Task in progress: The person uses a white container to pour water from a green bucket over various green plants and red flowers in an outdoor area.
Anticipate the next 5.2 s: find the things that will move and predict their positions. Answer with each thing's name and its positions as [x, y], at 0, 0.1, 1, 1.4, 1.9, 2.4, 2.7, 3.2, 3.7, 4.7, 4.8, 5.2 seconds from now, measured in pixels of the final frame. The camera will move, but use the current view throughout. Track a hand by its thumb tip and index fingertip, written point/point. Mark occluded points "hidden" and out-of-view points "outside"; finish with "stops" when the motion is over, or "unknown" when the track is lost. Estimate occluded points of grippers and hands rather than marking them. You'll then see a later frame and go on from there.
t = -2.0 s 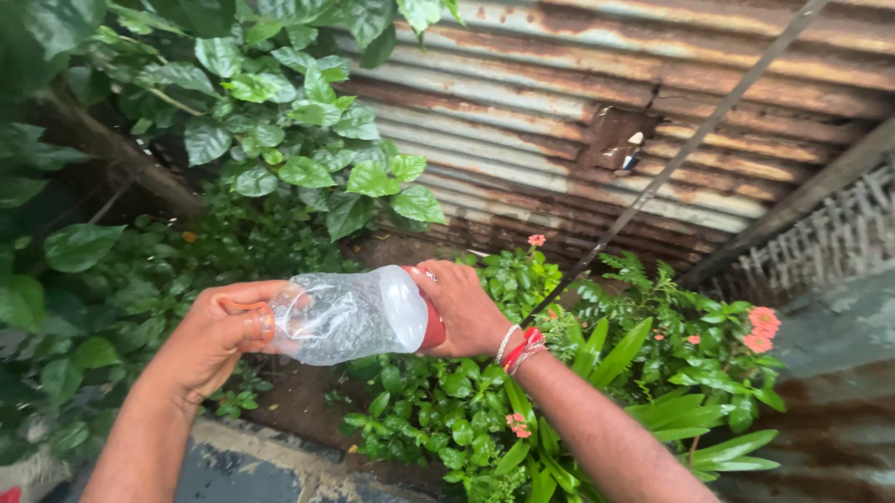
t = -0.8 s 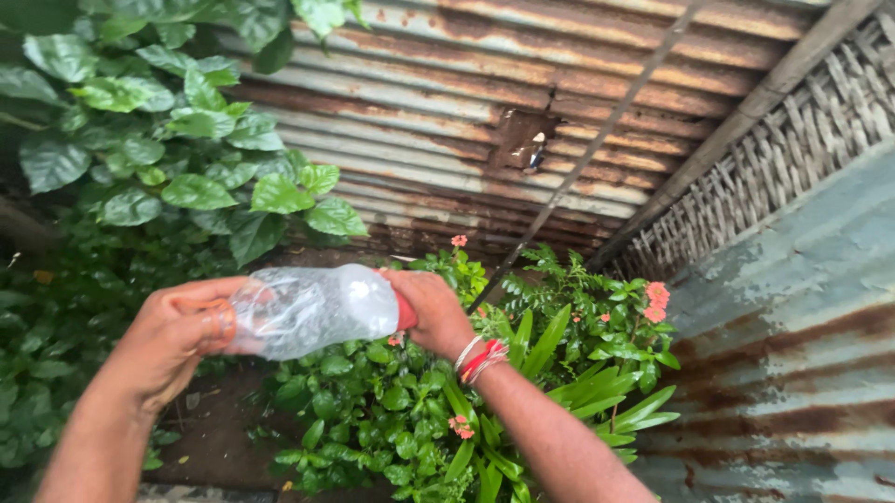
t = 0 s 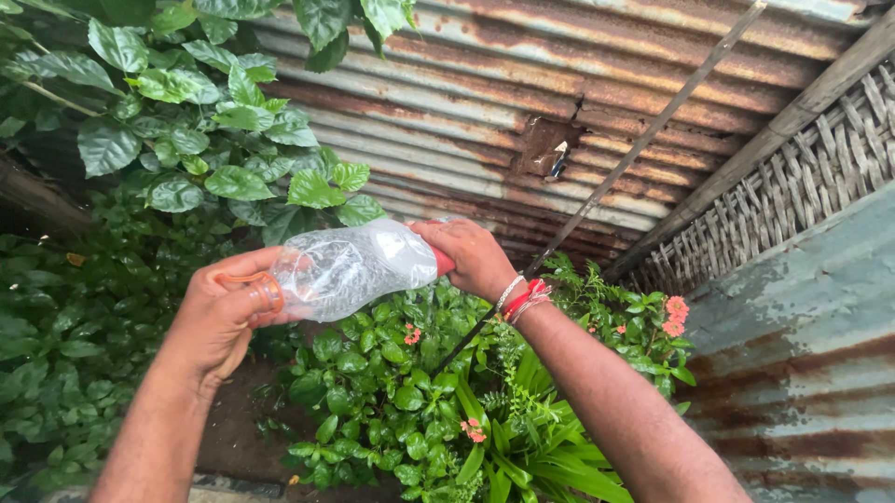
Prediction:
clear plastic bottle with red label: [359, 267] [360, 267] [395, 306] [464, 325] [555, 304] [648, 271] [681, 271] [745, 258] [760, 239] [684, 263] [687, 265] [687, 274]
left hand: [280, 287]/[293, 254] [282, 288]/[295, 256] [316, 339]/[333, 294] [393, 353]/[413, 307] [503, 316]/[521, 281] [648, 241]/[662, 227] [700, 233]/[706, 215] [758, 231]/[766, 205] [753, 219]/[768, 193] [689, 249]/[693, 225] stops
right hand: [440, 262]/[409, 226] [442, 261]/[409, 224] [467, 366]/[447, 249] [519, 384]/[514, 267] [572, 349]/[601, 262] [632, 325]/[677, 246] [653, 310]/[704, 251] [720, 281]/[778, 241] [728, 261]/[798, 222] [673, 289]/[695, 236] [675, 300]/[699, 237] [671, 343]/[712, 249]

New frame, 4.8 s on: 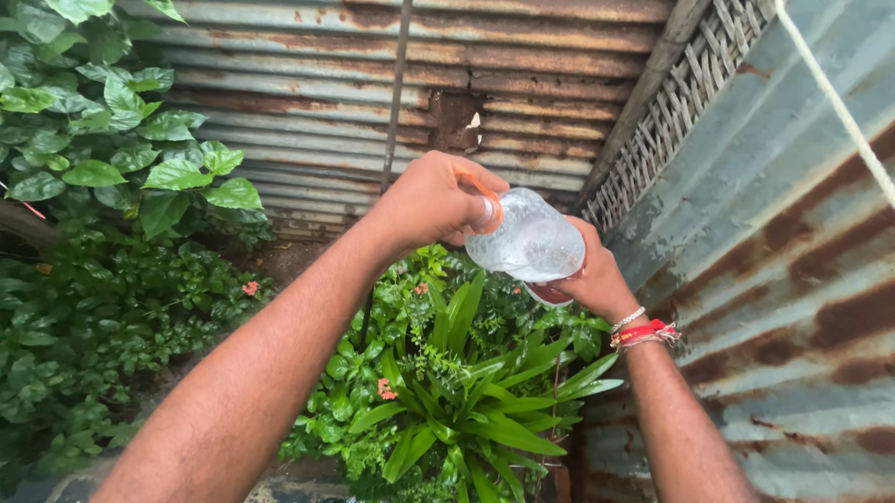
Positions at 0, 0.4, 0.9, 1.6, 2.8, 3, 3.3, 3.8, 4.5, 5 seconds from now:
clear plastic bottle with red label: [529, 240] [526, 247] [543, 254] [569, 250] [586, 257] [576, 266] [529, 286] [419, 348] [398, 369] [465, 404]
left hand: [486, 214]/[503, 195] [478, 211]/[495, 193] [505, 221]/[522, 202] [527, 227]/[544, 206] [540, 223]/[547, 217] [527, 231]/[535, 232] [473, 255]/[483, 251] [327, 292]/[342, 293] [330, 306]/[343, 307] [390, 342]/[415, 333]
right hand: [544, 279]/[565, 219] [538, 320]/[579, 230] [549, 295]/[574, 248] [595, 274]/[612, 249] [576, 319]/[665, 269] [557, 324]/[655, 286] [540, 332]/[608, 298] [473, 408]/[512, 355] [438, 433]/[466, 396] [497, 452]/[543, 441]

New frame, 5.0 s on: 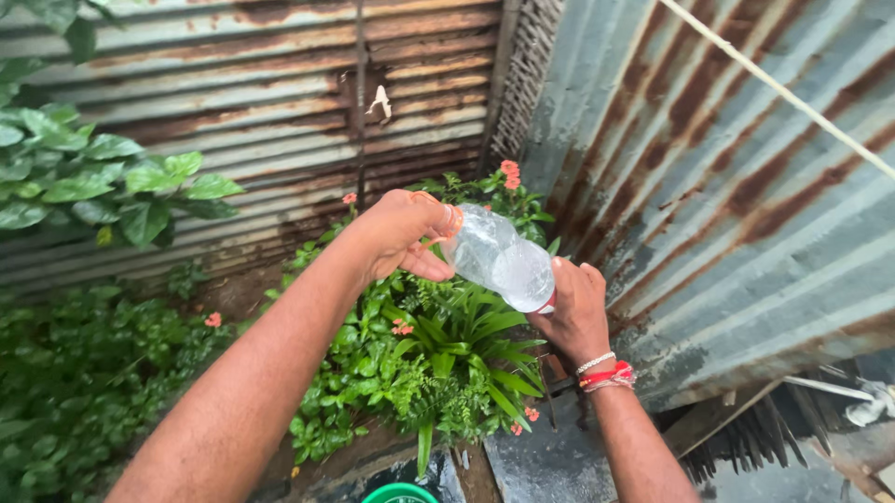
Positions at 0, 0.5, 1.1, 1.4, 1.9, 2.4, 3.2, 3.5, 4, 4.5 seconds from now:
clear plastic bottle with red label: [503, 261] [504, 283] [474, 337] [471, 370] [441, 441] outside outside outside outside outside
green plastic bucket: [400, 496] [400, 496] [400, 496] [400, 496] [400, 496] [400, 496] outside outside outside outside
left hand: [453, 221]/[459, 224] [462, 238]/[469, 240] [432, 288]/[429, 292] [426, 334]/[423, 334] [412, 418]/[410, 425] [375, 491]/[376, 484] outside outside/[398, 502] [388, 495]/[394, 500] outside
right hand: [528, 308]/[557, 261] [517, 324]/[555, 265] [475, 389]/[522, 334] [475, 413]/[517, 372] [443, 499]/[478, 430] outside outside outside outside outside

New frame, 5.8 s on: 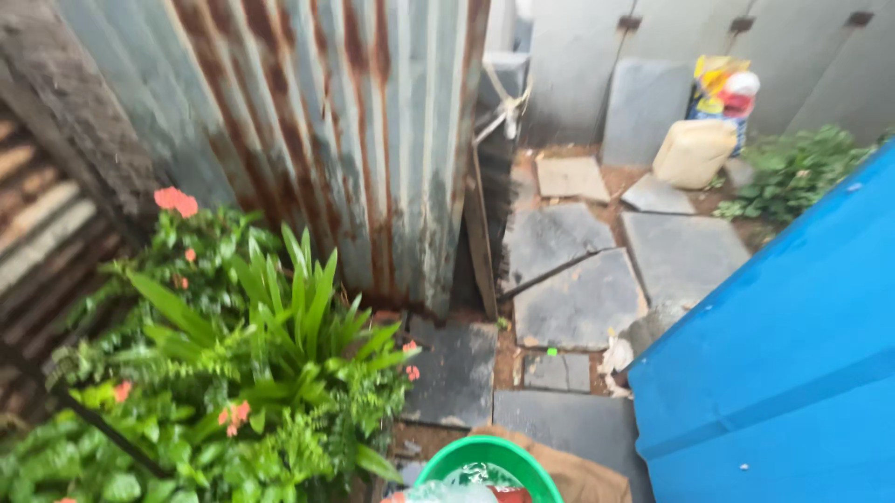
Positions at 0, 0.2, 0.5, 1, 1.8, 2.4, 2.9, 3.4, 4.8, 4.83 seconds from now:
clear plastic bottle with red label: [461, 495] [469, 465] [484, 401] [520, 308] [599, 236] [632, 205] [673, 189] hidden [693, 234] [692, 237]
green plastic bucket: [484, 478] [494, 449] [518, 385] [551, 285] [621, 220] [658, 187] [699, 174] [730, 181] [694, 242] [693, 244]
small white plastic container: hidden hidden hidden hidden [619, 213] hidden hidden hidden [710, 217] [710, 219]
left hand: [399, 457]/[420, 455] [405, 424]/[426, 423] [418, 357]/[438, 358] [462, 269]/[478, 275] [548, 202]/[559, 212] [610, 173]/[617, 184] [660, 159]/[664, 171] [708, 161]/[709, 172] [680, 209]/[678, 217] [678, 211]/[676, 219]
right hand: [530, 488]/[535, 482] [545, 465]/[554, 469] [560, 400]/[572, 422] [594, 297]/[604, 328] [682, 233]/[666, 265] [704, 212]/[687, 233] [743, 199]/[720, 210] [781, 206]/[756, 217] [713, 270]/[713, 280] [712, 271]/[712, 281]

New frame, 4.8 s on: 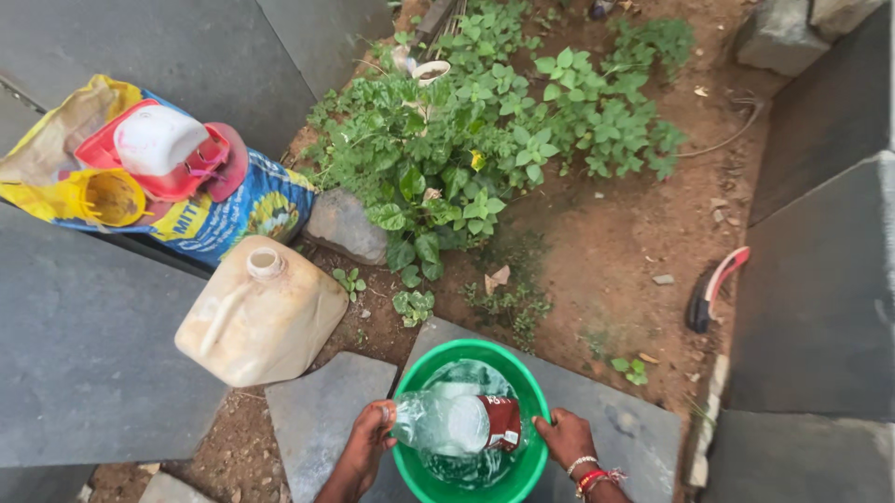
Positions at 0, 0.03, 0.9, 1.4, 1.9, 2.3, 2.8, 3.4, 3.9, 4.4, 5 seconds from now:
clear plastic bottle with red label: [457, 423] [457, 420] [445, 386] [446, 396] [436, 395] [428, 395] [409, 419] [400, 424] [402, 428] [396, 427] [394, 418]
green plastic bucket: [470, 423] [469, 419] [460, 371] [458, 409] stops
small white plastic container: [450, 405] [453, 399] hidden hidden [437, 471] [437, 471] [437, 471] [435, 428] [443, 392] [448, 411] [456, 436]
left hand: [386, 413]/[397, 408] [386, 410]/[397, 404] [377, 381]/[384, 385] [402, 377]/[397, 370] [411, 399]/[400, 368] [415, 401]/[378, 360] [411, 400]/[374, 372] [404, 416]/[375, 386] [405, 422]/[377, 385] [398, 427]/[369, 391] [384, 408]/[351, 382]
right hand: [536, 420]/[553, 432] [533, 415]/[550, 426] [511, 364]/[513, 349] [472, 424]/[479, 362] [440, 415]/[455, 352] [427, 404]/[453, 345] [456, 367]/[467, 341] [451, 435]/[432, 369] [458, 414]/[434, 387] [433, 409]/[413, 385] [462, 402]/[448, 362]

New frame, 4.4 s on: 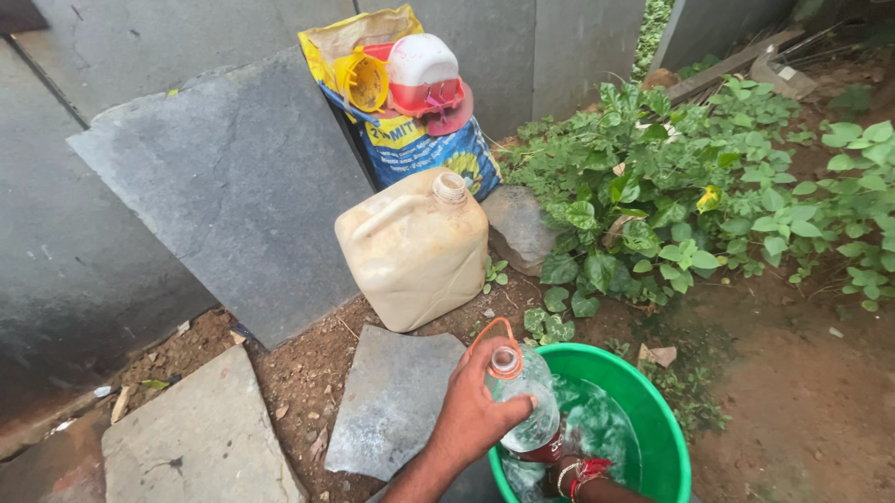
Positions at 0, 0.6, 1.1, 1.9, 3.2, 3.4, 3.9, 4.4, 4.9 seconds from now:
clear plastic bottle with red label: [524, 401] [527, 390] [514, 374] [486, 352] [550, 413] [549, 421] [546, 423] [553, 418] [566, 412]
small white plastic container: [564, 447] [568, 477] [586, 447] [651, 437] [668, 446] [665, 448] [644, 465] [649, 447] [653, 435]
left hand: [529, 401]/[510, 346] [521, 370]/[499, 323] [497, 351]/[473, 300] [410, 322]/[401, 276] [559, 424]/[546, 378] [556, 440]/[546, 390] [557, 446]/[545, 396] [567, 440]/[549, 390] [577, 433]/[566, 381]
right hand: [514, 464]/[499, 426] [562, 466]/[558, 416] [604, 431]/[594, 406] [666, 430]/[649, 403] [681, 444]/[660, 416] [679, 447]/[657, 418] [668, 459]/[649, 421] [675, 444]/[662, 413] [680, 439]/[699, 404]

